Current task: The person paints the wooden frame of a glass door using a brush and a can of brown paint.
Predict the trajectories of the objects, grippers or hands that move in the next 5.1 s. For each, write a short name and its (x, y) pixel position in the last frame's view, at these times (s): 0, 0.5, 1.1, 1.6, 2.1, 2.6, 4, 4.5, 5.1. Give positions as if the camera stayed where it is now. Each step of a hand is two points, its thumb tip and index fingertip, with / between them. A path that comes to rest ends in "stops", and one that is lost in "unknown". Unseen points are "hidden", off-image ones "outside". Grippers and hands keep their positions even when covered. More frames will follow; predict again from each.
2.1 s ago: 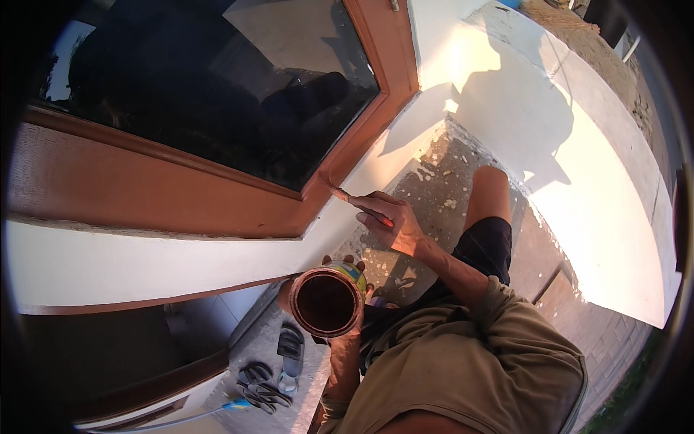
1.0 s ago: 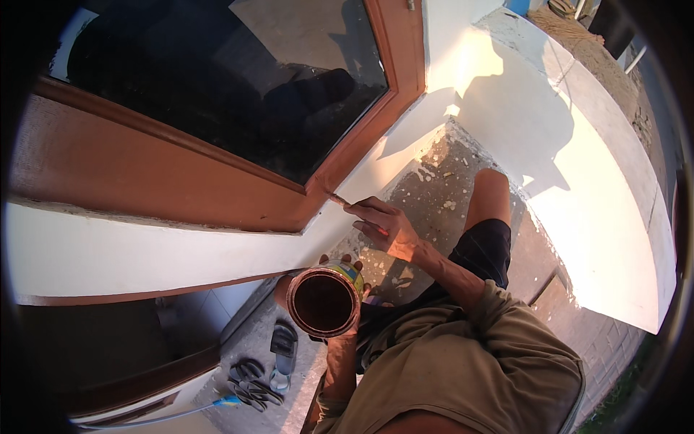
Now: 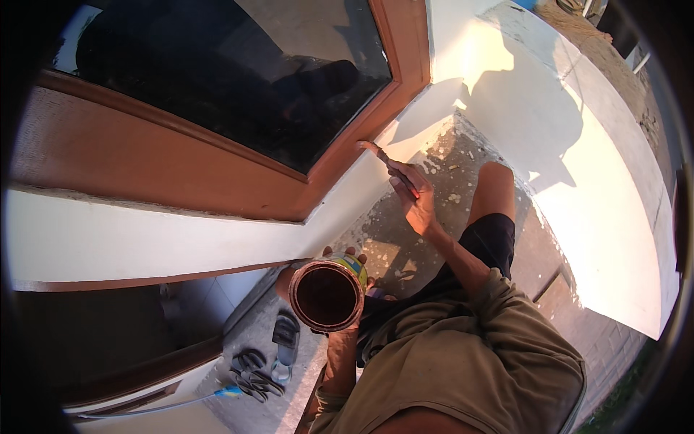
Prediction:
paintbrush with red-tipped handle: (390, 166) (376, 188) (389, 154) (363, 192) (374, 179) (406, 118) (422, 124) (438, 77) (431, 108)
open can of brown paint with yellow label: (327, 293) (329, 295) (330, 296) (330, 293) (331, 288) (334, 289) (344, 279) (349, 279) (358, 284)
left hand: (307, 278)/(326, 248) (307, 279)/(326, 249) (307, 281)/(326, 249) (310, 278)/(328, 248) (314, 274)/(332, 245) (316, 272)/(335, 243) (319, 267)/(344, 238) (327, 267)/(349, 239) (331, 272)/(352, 243)
right hand: (387, 184)/(383, 168) (378, 186)/(372, 186) (396, 148)/(389, 151) (373, 202)/(364, 190) (380, 183)/(377, 170) (401, 112)/(402, 124) (429, 125)/(425, 115) (448, 79)/(441, 74) (436, 114)/(429, 99)

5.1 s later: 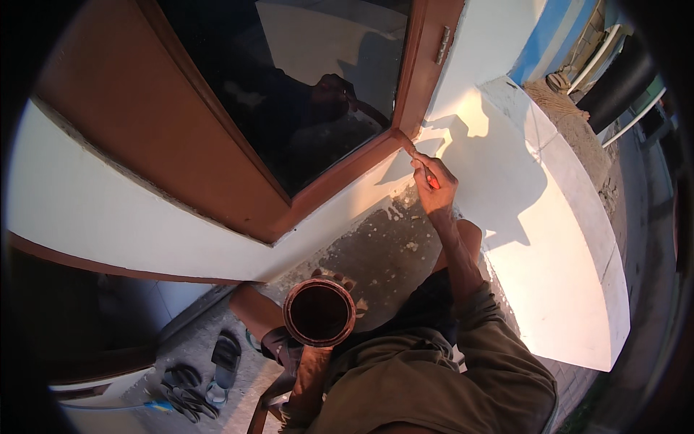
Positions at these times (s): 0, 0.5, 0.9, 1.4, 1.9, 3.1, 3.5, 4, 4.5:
paintbrush with red-tipped handle: (418, 159) (410, 161) (422, 133) (434, 119) (452, 110) (435, 153) (407, 172) (403, 175) (386, 190)
open can of brown paint with yellow label: (319, 312) (319, 313) (321, 310) (321, 306) (306, 308) (299, 311) (296, 315) stops
left hand: (292, 297)/(317, 273) (292, 298)/(315, 274) (295, 295)/(316, 272) (296, 292)/(318, 268) (291, 295)/(310, 270) (287, 297)/(305, 273) stops
right hand: (420, 165)/(418, 151) (412, 169)/(411, 155) (420, 138)/(420, 124) (437, 133)/(438, 118) (453, 107)/(450, 106) (439, 149)/(435, 149) (408, 171)/(404, 167) (402, 180)/(396, 172) (388, 191)/(382, 183)

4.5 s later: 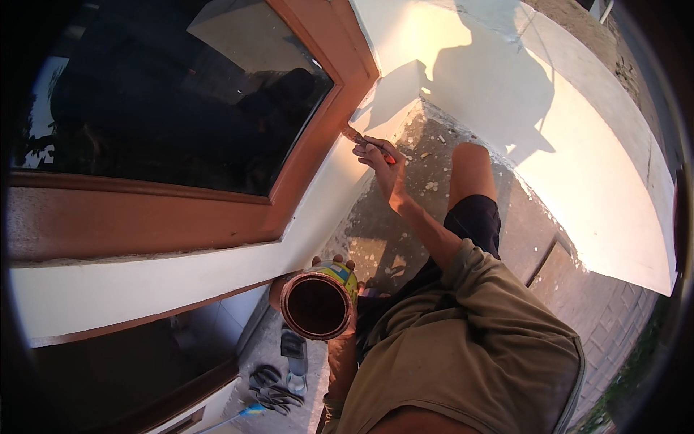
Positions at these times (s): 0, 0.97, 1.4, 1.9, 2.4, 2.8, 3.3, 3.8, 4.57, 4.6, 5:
paintbrush with red-tipped handle: (369, 144) (373, 136) (355, 165) (349, 176) (334, 205) (314, 230) (260, 225) (277, 234) (250, 212) (249, 209) (300, 222)
open can of brown paint with yellow label: (319, 303) (323, 303) (327, 302) (327, 302) (335, 302) (344, 299) (336, 298) (342, 294) (349, 291) (348, 292) (353, 287)
left hand: (300, 287)/(313, 259) (301, 289)/(316, 259) (299, 291)/(320, 258) (298, 299)/(321, 259) (306, 294)/(324, 259) (314, 278)/(334, 256) (300, 292)/(310, 266) (308, 287)/(319, 265) (311, 290)/(326, 254) (310, 290)/(325, 254) (315, 283)/(330, 252)
right hand: (370, 145)/(364, 139) (376, 133)/(369, 129) (358, 163)/(350, 160) (354, 176)/(347, 169) (339, 210)/(333, 203) (327, 239)/(317, 230) (288, 236)/(259, 245) (295, 246)/(268, 240) (279, 228)/(245, 233) (281, 227)/(246, 233) (321, 230)/(298, 228)

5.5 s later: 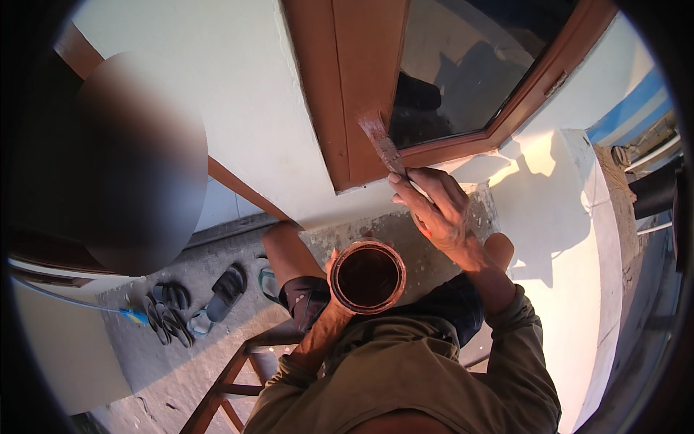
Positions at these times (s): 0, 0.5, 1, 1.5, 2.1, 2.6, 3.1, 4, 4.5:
paintbrush with red-tipped handle: (395, 163) (409, 95) (447, 152) (396, 246) (446, 150) (451, 133) (458, 104) (385, 172) (414, 109)
open can of brown paint with yellow label: (368, 278) (367, 276) (372, 262) (384, 241) (379, 207) (367, 223) (369, 228) (372, 238) (359, 241)
left hand: (335, 252)/(371, 234) (336, 248)/(368, 233) (333, 242)/(361, 227) (331, 230)/(372, 216) (322, 215)/(363, 195) (313, 231)/(350, 208) (313, 233)/(349, 212) (317, 238)/(357, 217) (313, 241)/(343, 221)
right hand: (400, 197)/(396, 179) (393, 137)/(386, 94) (435, 178)/(437, 144) (394, 252)/(391, 242) (487, 139)/(474, 143) (453, 145)/(455, 121) (441, 137)/(455, 106) (401, 195)/(390, 181) (423, 132)/(412, 112)

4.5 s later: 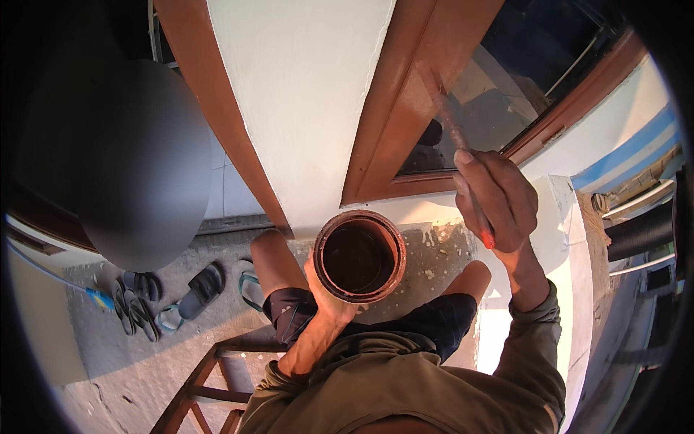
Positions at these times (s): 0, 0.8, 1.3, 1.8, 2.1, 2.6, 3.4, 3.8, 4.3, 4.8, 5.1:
paintbrush with red-tipped handle: (458, 146) (408, 194) (391, 217) (398, 213) (427, 182) (392, 222) (471, 145) (459, 167) (440, 185) (500, 137) (516, 120)
open can of brown paint with yellow label: (359, 257) (339, 257) (325, 260) (329, 257) (330, 260) (336, 258) stops
left hand: (313, 251)/(346, 236) (305, 254)/(330, 239) (288, 260)/(319, 241) (295, 256)/(324, 238) (297, 257)/(324, 237) (298, 257)/(326, 240) (307, 252)/(335, 233) (307, 252)/(336, 233) (307, 250)/(336, 234) (311, 253)/(342, 234) (316, 252)/(347, 233)
right hand: (456, 167)/(460, 149) (414, 209)/(408, 195) (399, 233)/(387, 215) (403, 230)/(394, 213) (420, 213)/(425, 192) (397, 242)/(394, 224) (460, 176)/(472, 151) (457, 176)/(454, 160) (447, 195)/(451, 181) (497, 139)/(496, 122) (509, 137)/(518, 119)

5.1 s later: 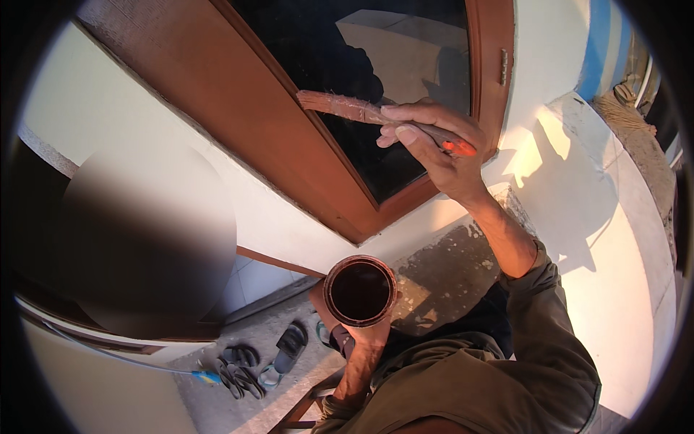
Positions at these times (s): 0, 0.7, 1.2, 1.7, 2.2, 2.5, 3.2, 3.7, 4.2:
paintbrush with red-tipped handle: (385, 118) (406, 206) (418, 217) (413, 209) (412, 229) (403, 230) (403, 210) (400, 197) (396, 186)
open can of brown paint with yellow label: (360, 291) (359, 295) (355, 296) (352, 300) (348, 302) (342, 301) (344, 302) (345, 302) (349, 299)
left hand: (335, 294)/(361, 268) (349, 294)/(366, 271) (340, 296)/(361, 271) (334, 300)/(355, 274) (338, 297)/(356, 273) stops
right hand: (393, 137)/(383, 117) (411, 217)/(404, 203) (423, 222)/(418, 214) (415, 216)/(409, 207) (418, 240)/(413, 227) (402, 236)/(397, 221) (401, 218)/(395, 205) (407, 210)/(402, 191) (390, 193)/(383, 182)

